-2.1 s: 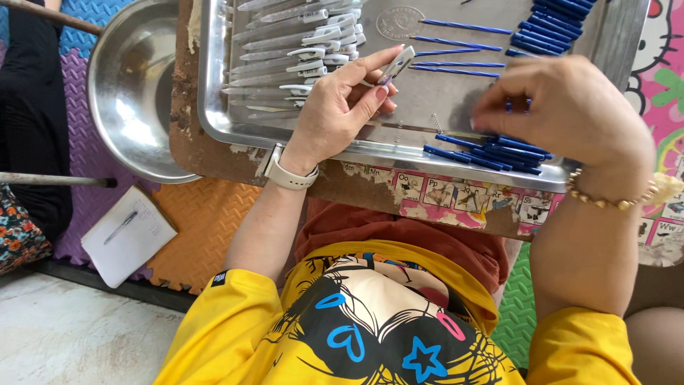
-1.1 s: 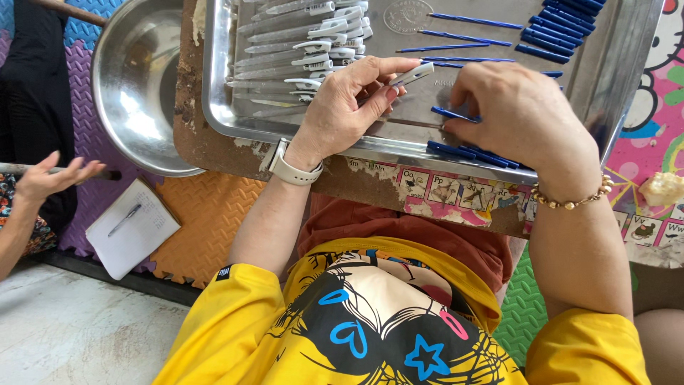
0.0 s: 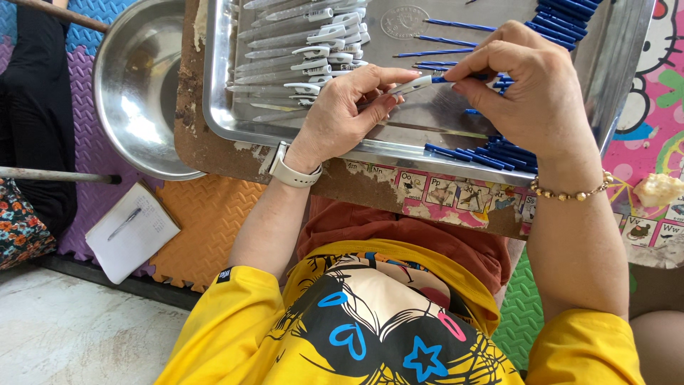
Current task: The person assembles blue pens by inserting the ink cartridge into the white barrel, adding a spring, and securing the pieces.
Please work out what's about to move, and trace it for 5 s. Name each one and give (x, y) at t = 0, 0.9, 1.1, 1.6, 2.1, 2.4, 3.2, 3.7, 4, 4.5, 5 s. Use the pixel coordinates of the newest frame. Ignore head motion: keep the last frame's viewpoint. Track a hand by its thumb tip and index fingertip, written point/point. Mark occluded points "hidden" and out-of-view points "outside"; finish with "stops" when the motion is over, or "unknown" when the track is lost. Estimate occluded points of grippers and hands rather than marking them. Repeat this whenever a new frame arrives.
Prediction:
blue plastic pen tube: (453, 78) (440, 61) (441, 61) (432, 70) (430, 74) (430, 77) (434, 71) (435, 69) (436, 68) hidden hidden
left hand: (397, 98)/(415, 75) (396, 100)/(408, 71) (396, 100)/(409, 70) (399, 104)/(411, 73) (397, 105)/(410, 74) (399, 107)/(412, 78) (397, 106)/(411, 77) (400, 111)/(413, 76) stops
right hand: (453, 78)/(451, 74) (449, 51)/(468, 53) (448, 51)/(460, 50) (435, 61)/(449, 67) (428, 75)/(431, 68) (427, 78)/(428, 71) (437, 66)/(438, 69) (437, 63)/(439, 66) (439, 62)/(443, 67) (435, 63)/(449, 74) (433, 61)/(449, 75)

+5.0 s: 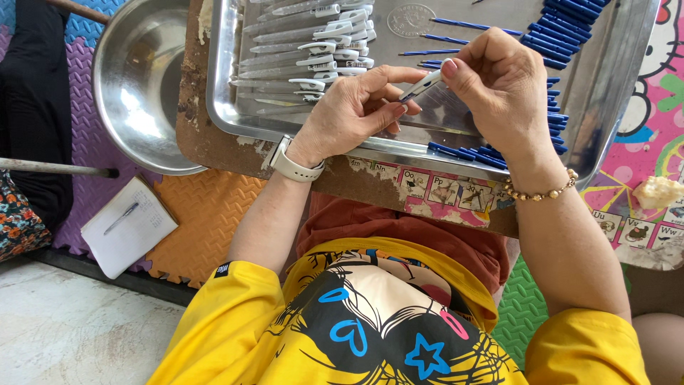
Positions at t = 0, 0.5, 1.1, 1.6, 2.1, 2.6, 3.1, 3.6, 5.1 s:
white pen barrel: (417, 88) (419, 86) (246, 127) (173, 144) hidden hidden hidden hidden hidden
white pen barrel: (281, 83) (281, 83) (281, 83) (281, 83) (281, 83) (306, 87) (409, 82) (406, 83) (403, 66)
thin blue ink cartridge: hidden hidden hidden (461, 69) hidden hidden hidden hidden (453, 52)
small metal spring: hidden hidden hidden (450, 72) (443, 82) (442, 81) (440, 80) (436, 83) hidden
left hand: (407, 109)/(423, 77) (409, 110)/(425, 76) (338, 85)/(352, 78) (174, 156)/(160, 144) (167, 85)/(163, 78) (319, 94)/(310, 78) (416, 88)/(412, 78) (414, 90)/(410, 82) (403, 77)/(408, 61)
right hand: (442, 60)/(457, 74) (443, 61)/(456, 73) (447, 73)/(454, 67) (498, 62)/(498, 60) (450, 83)/(458, 80) (452, 83)/(459, 81) (447, 83)/(442, 79) (442, 83)/(438, 79) (490, 69)/(493, 70)

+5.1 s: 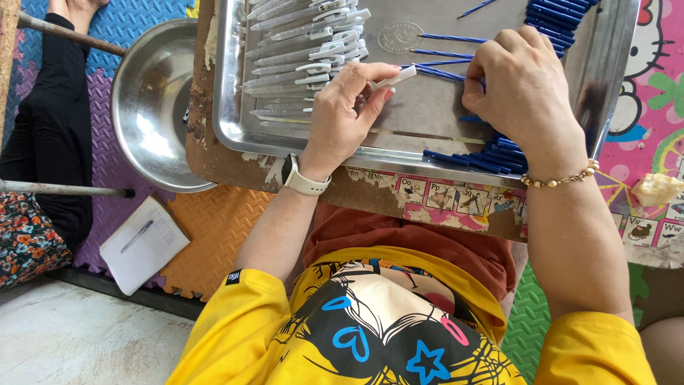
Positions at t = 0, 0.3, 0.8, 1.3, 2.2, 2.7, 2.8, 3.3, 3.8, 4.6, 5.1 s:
white pen barrel: (389, 79) (383, 73) (382, 72) (385, 75) (387, 82) (395, 92) (395, 93) (398, 99) (394, 93) (418, 74) (418, 77)
blue plastic pen tube: hidden hidden hidden hidden (431, 155) (441, 101) (441, 96) (450, 86) (436, 74) (460, 55) hidden
left hand: (391, 89)/(394, 75) (386, 83)/(389, 63) (385, 83)/(386, 63) (388, 86)/(392, 68) (391, 92)/(392, 72) (397, 100)/(404, 82) (398, 100)/(405, 83) (400, 106)/(409, 90) (398, 104)/(404, 86) (393, 97)/(405, 74) (395, 101)/(406, 80)
right hand: (478, 78)/(481, 78) (477, 71)/(455, 64) (477, 78)/(453, 70) (483, 64)/(459, 59) (444, 151)/(445, 146) (449, 108)/(447, 101) (453, 105)/(450, 94) (440, 88)/(434, 84) (449, 65)/(457, 65) (469, 46)/(462, 51) (461, 49)/(457, 55)

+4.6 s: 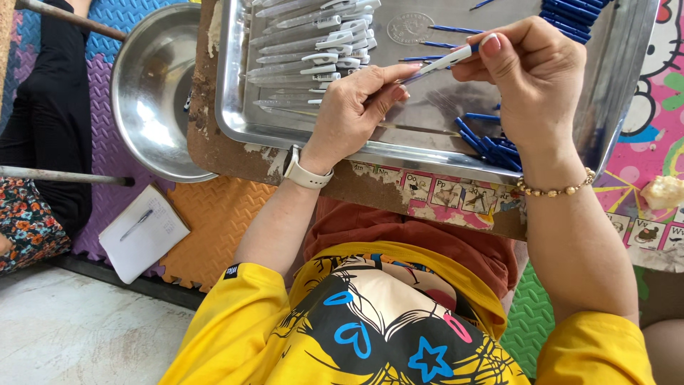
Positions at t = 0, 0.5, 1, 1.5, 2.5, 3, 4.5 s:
white pen barrel: hidden hidden (317, 118) (317, 118) (384, 111) (406, 92) (391, 72)
small metal spring: hidden hidden (359, 130) hidden hidden (434, 81) hidden
left hand: (403, 90)/(416, 67) (405, 95)/(417, 74) (313, 75)/(320, 57) (148, 149)/(124, 135) (391, 108)/(383, 104) (411, 96)/(419, 78) (392, 82)/(400, 60)
right hand: (485, 39)/(477, 45) (476, 42)/(471, 48) (463, 55)/(455, 51) (379, 158)/(357, 136) (430, 108)/(423, 91) (440, 74)/(447, 68) (478, 70)/(484, 71)

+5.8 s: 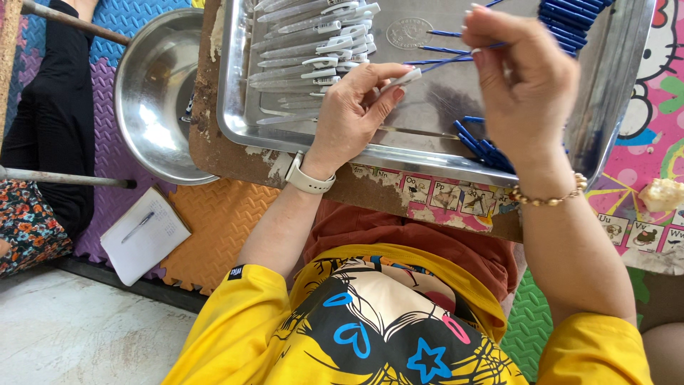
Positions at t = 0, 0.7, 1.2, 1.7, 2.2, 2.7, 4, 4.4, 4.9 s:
white pen barrel: (395, 82) (403, 95) (403, 96) (405, 99) (402, 94) (402, 90) (422, 78) (423, 79) (113, 86)
blue plastic pen tube: hidden (529, 85) (493, 75) (460, 95) (444, 82) (430, 78) (458, 58) (455, 61) (83, 59)
left hand: (404, 94)/(410, 75) (411, 101)/(419, 88) (410, 103)/(420, 89) (412, 105)/(422, 90) (409, 101)/(417, 86) (407, 100)/(414, 86) (403, 100)/(416, 79) (405, 102)/(417, 80) (147, 115)/(128, 92)
right hand: (480, 44)/(476, 17) (522, 94)/(530, 78) (494, 83)/(493, 67) (455, 94)/(445, 89) (442, 75)/(463, 62) (431, 77)/(435, 74) (458, 59)/(462, 47) (458, 57)/(461, 55) (506, 27)/(497, 38)

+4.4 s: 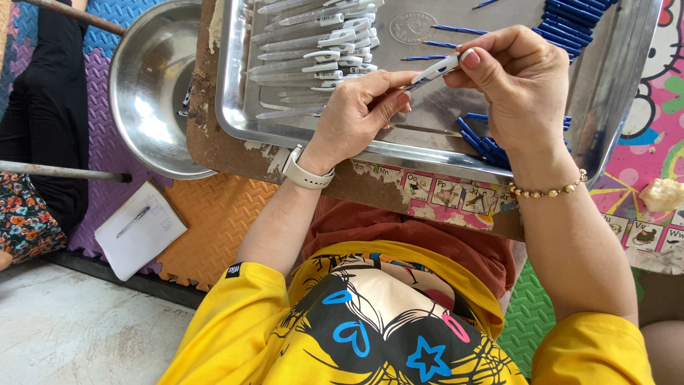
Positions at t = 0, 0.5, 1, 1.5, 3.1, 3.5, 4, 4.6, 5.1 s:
white pen barrel: (427, 75) (108, 77) hidden hidden hidden hidden hidden hidden hidden
white pen barrel: (294, 111) (294, 111) (294, 111) (314, 113) (385, 75) (385, 78) (386, 78) (386, 74) (402, 88)
blue plastic pen tube: (461, 57) (77, 48) hidden hidden hidden hidden hidden hidden hidden
thin blue ink cartridge: (464, 30) (464, 30) (464, 30) (464, 30) hidden (446, 64) (446, 64) hidden hidden
thin blue ink cartridge: (442, 44) (442, 44) (442, 44) (442, 44) hidden (442, 68) (442, 68) (439, 111) (446, 124)
thin blue ink cartridge: (425, 58) (425, 58) (425, 58) (425, 58) hidden (436, 71) (436, 71) (430, 126) (433, 131)
left hand: (408, 98)/(421, 76) (143, 107)/(123, 84) (132, 122)/(111, 111) (317, 119)/(307, 108) (372, 89)/(377, 85) (373, 92)/(377, 89) (374, 92)/(379, 88) (373, 87)/(376, 86) (392, 96)/(388, 94)
right hand: (464, 53)/(467, 51) (514, 22)/(504, 34) (467, 121)/(481, 116) (551, 31)/outside unknown

